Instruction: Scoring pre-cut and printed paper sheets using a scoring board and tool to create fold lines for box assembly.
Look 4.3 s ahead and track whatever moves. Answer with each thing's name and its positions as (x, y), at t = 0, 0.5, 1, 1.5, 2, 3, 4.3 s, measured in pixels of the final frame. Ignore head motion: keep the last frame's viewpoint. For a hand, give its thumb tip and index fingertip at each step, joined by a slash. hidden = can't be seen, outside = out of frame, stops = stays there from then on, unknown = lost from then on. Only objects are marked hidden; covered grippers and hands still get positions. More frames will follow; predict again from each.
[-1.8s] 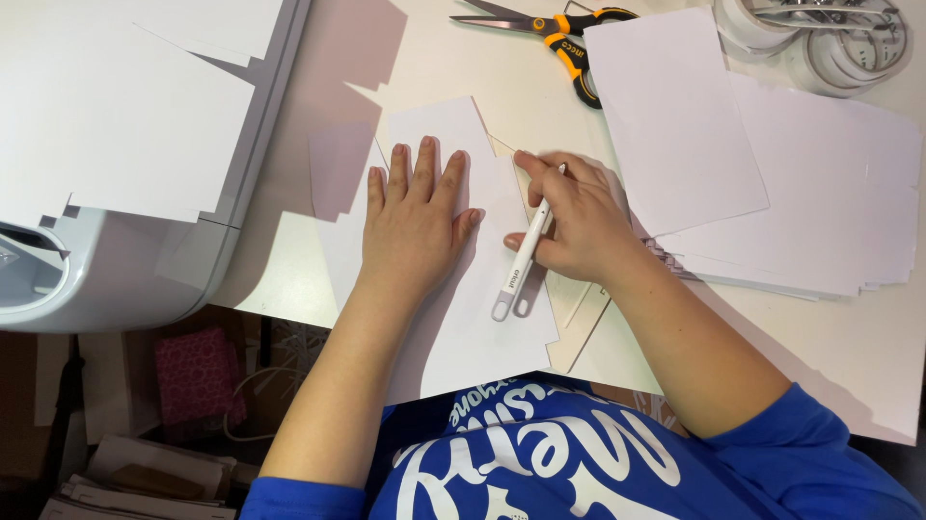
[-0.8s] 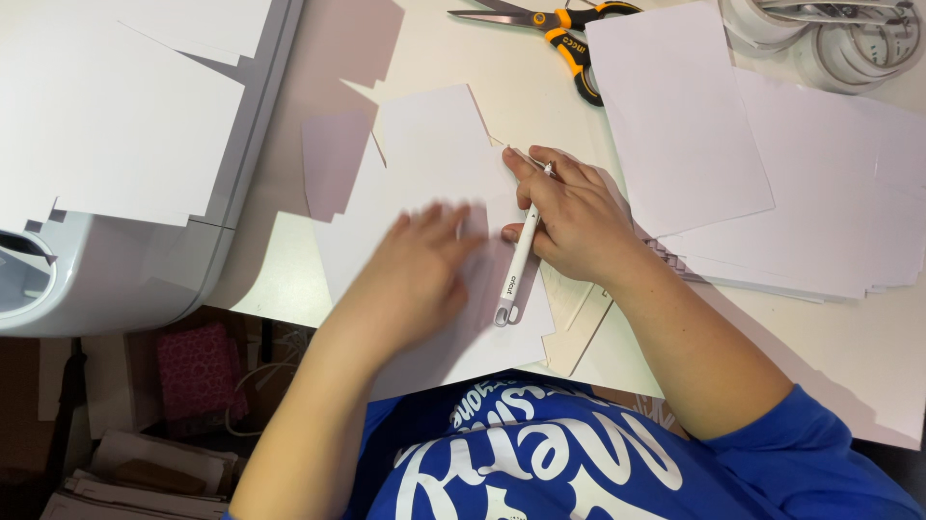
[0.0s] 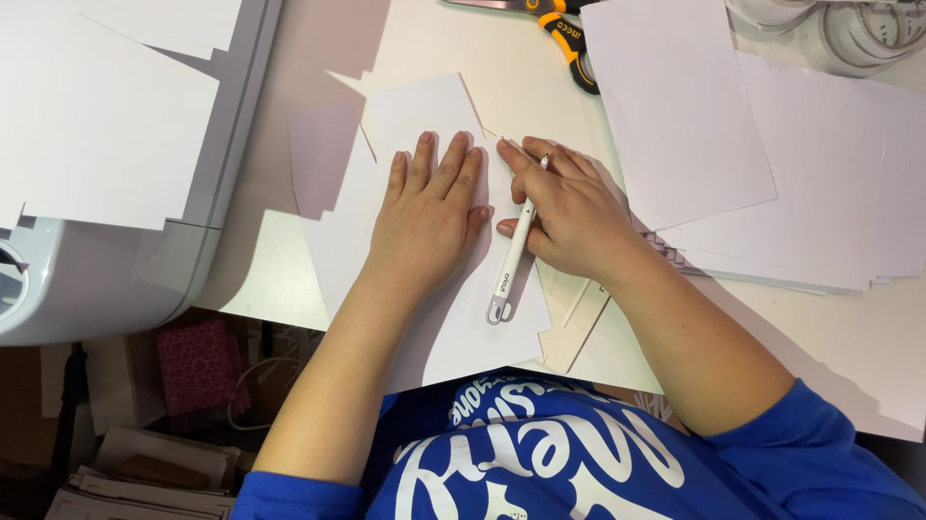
white scoring stylus: (518, 241) (571, 284) (580, 325) (578, 327) (615, 306) (568, 149) (552, 154)
right hand: (501, 228)/(522, 201) (547, 280)/(572, 250) (548, 324)/(571, 292) (548, 332)/(569, 294) (565, 312)/(563, 258) (516, 153)/(518, 163) (498, 141)/(503, 146)

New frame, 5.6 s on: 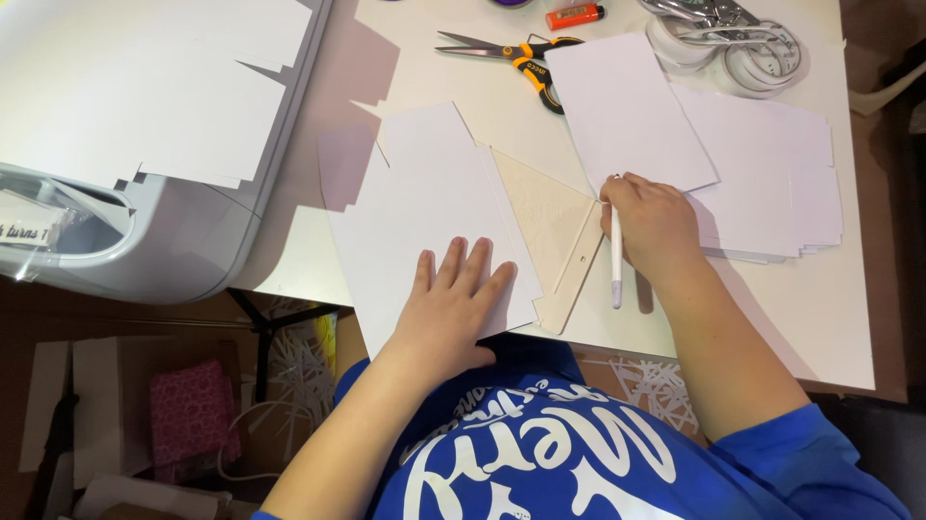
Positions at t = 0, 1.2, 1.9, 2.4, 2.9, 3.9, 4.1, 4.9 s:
white scoring stylus: (616, 243) (592, 328) (600, 278) (619, 250) (617, 264) (629, 178) (604, 206) (495, 295)
die-cut box template, white with purple printed side: (430, 228) (430, 238) (447, 233) (452, 235) (456, 236) (468, 224) (465, 211) (521, 184)
plain white rectangular sheet: (629, 118) (601, 190) (554, 232) (563, 236) (572, 236) (527, 155) (508, 113) (480, 190)
left hand: (485, 361)/(507, 267) (475, 337)/(500, 260) (486, 338)/(518, 267) (493, 341)/(524, 272) (498, 341)/(529, 271) (515, 347)/(545, 277) (525, 290)/(511, 221) (386, 172)/(476, 148)
right hand: (608, 211)/(609, 203) (565, 281)/(572, 285) (580, 263)/(612, 248) (592, 232)/(616, 233) (586, 247)/(620, 236) (532, 198)/(545, 192) (534, 217)/(543, 205) (451, 260)/(471, 207)

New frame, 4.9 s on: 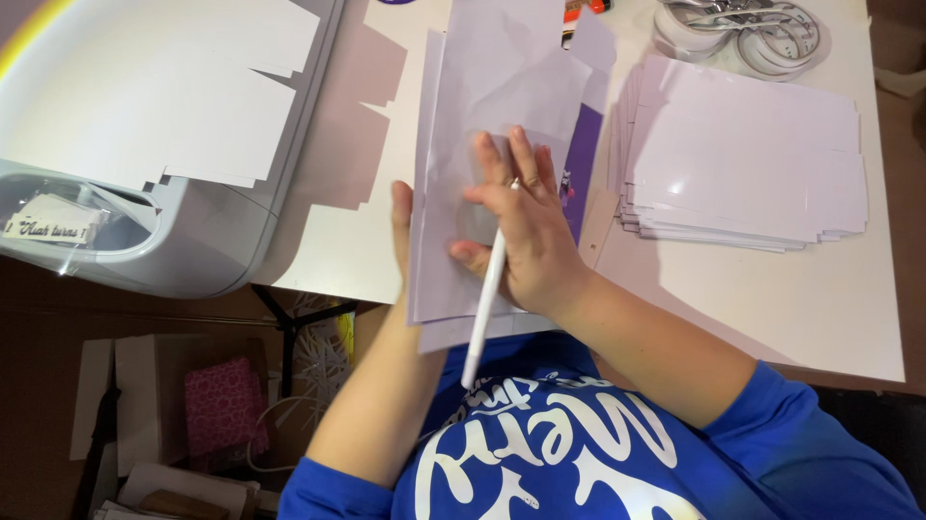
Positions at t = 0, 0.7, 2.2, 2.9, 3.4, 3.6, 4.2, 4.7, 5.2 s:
white scoring stylus: (492, 282) (544, 191) (509, 193) (498, 201) (499, 204) (498, 203) (570, 255) stops
die-cut box template, white with purple printed side: (518, 173) (453, 172) (422, 248) stops
plain white rectangular sheet: (477, 181) (435, 196) (426, 262) stops
left hand: (386, 166)/(474, 140) (421, 209)/(374, 189) (547, 295)/(500, 196) (530, 284)/(484, 187) (530, 282)/(492, 192) (529, 284)/(490, 190) (531, 284)/(498, 193) stops
right hand: (448, 249)/(467, 197) (516, 183)/(566, 153) (504, 166)/(521, 155) (503, 168)/(511, 161) (504, 173)/(511, 166) (504, 176)/(510, 165) (538, 252)/(544, 226) (538, 259)/(559, 228) (539, 257)/(560, 230)

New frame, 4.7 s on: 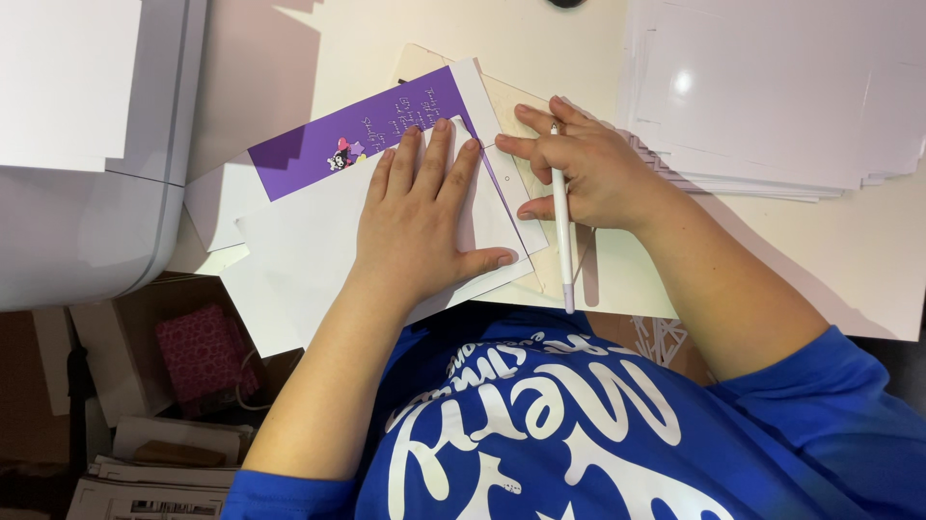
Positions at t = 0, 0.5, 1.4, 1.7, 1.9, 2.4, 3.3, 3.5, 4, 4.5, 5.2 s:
white scoring stylus: (561, 218) (563, 219) (561, 217) (560, 217) (559, 216) (558, 217) (488, 149) (487, 152) (485, 154) (485, 170) (553, 213)
right hand: (525, 220)/(551, 181) (525, 216)/(553, 182) (525, 230)/(548, 185) (526, 231)/(542, 183) (525, 231)/(547, 184) (525, 231)/(553, 184) (477, 112)/(468, 57) (476, 111)/(466, 57) (475, 109)/(465, 58) (472, 123)/(450, 87) (525, 195)/(516, 159)

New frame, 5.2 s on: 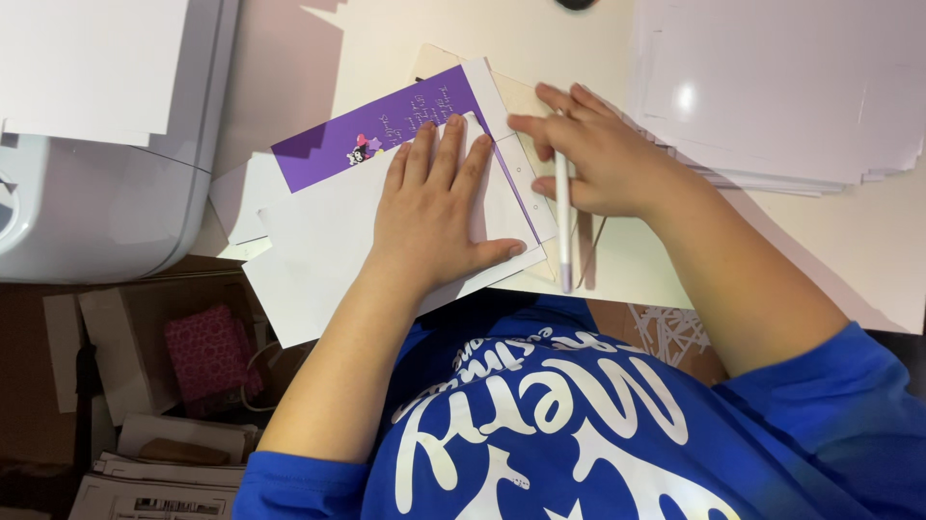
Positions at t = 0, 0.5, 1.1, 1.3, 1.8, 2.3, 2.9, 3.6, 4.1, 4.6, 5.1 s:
white scoring stylus: (563, 205) (584, 231) (585, 230) (585, 228) (558, 53) (528, 59) (595, 144) (643, 201) (529, 49) (553, 103) (636, 238)
left hand: (523, 246)/(484, 135) (525, 255)/(486, 136) (523, 254)/(486, 136) (524, 253)/(486, 136) (525, 218)/(479, 130) (523, 214)/(476, 128) stops
right hand: (536, 187)/(527, 153) (554, 220)/(534, 153) (552, 228)/(534, 154) (552, 226)/(534, 154) (482, 50)/(491, 38) (460, 59)/(468, 66) (517, 149)/(535, 158) (553, 225)/(570, 233) (462, 58)/(474, 59) (494, 104)/(504, 110) (555, 231)/(571, 242)

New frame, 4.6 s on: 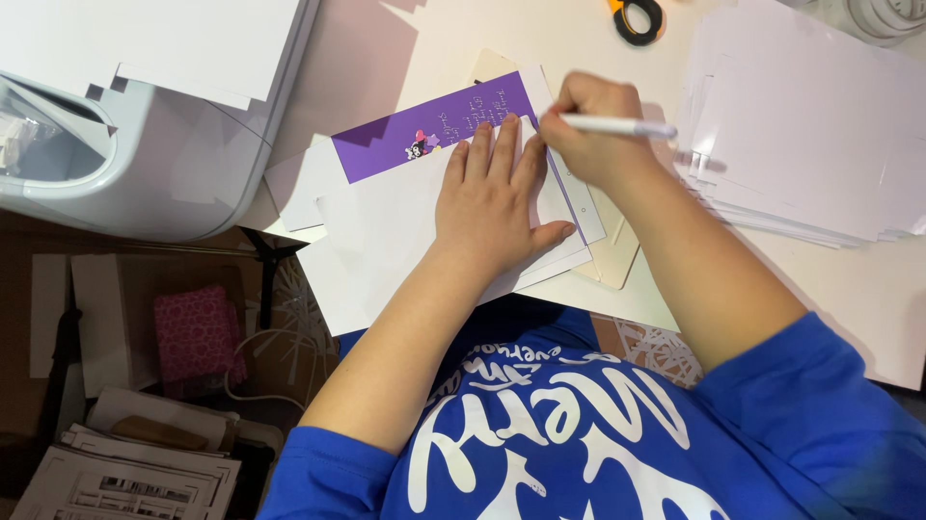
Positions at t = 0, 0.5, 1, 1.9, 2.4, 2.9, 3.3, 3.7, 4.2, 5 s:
white scoring stylus: (611, 126) (677, 262) (633, 275) (739, 227) (831, 150) (764, 296) (794, 234) (709, 349) (750, 120) (624, 174)
die-cut box template, white with purple printed side: (443, 194) (443, 194) (443, 196) (468, 190) (579, 188) (568, 198) (549, 193) (541, 194) (521, 194) (491, 175)
plain white rectangular sheet: (446, 214) (446, 214) (445, 213) (478, 207) (577, 221) (537, 206) (522, 202) (506, 202) (492, 195) (489, 149)
left hand: (573, 227)/(536, 132) (575, 223)/(535, 139) (561, 223)/(535, 158) (530, 256)/(558, 179) (585, 293)/(662, 238) (666, 224)/(623, 129) (646, 198)/(601, 130) (682, 235)/(621, 144) (624, 268)/(625, 174) (568, 208)/(558, 131)
right hand: (552, 119)/(562, 126) (597, 247)/(612, 259) (577, 229)/(570, 220) (670, 164)/(663, 163) (781, 110)/(697, 108) (702, 218)/(750, 214) (680, 205)/(707, 199) (609, 291)/(644, 278) (687, 80)/(712, 74) (633, 135)/(649, 124)

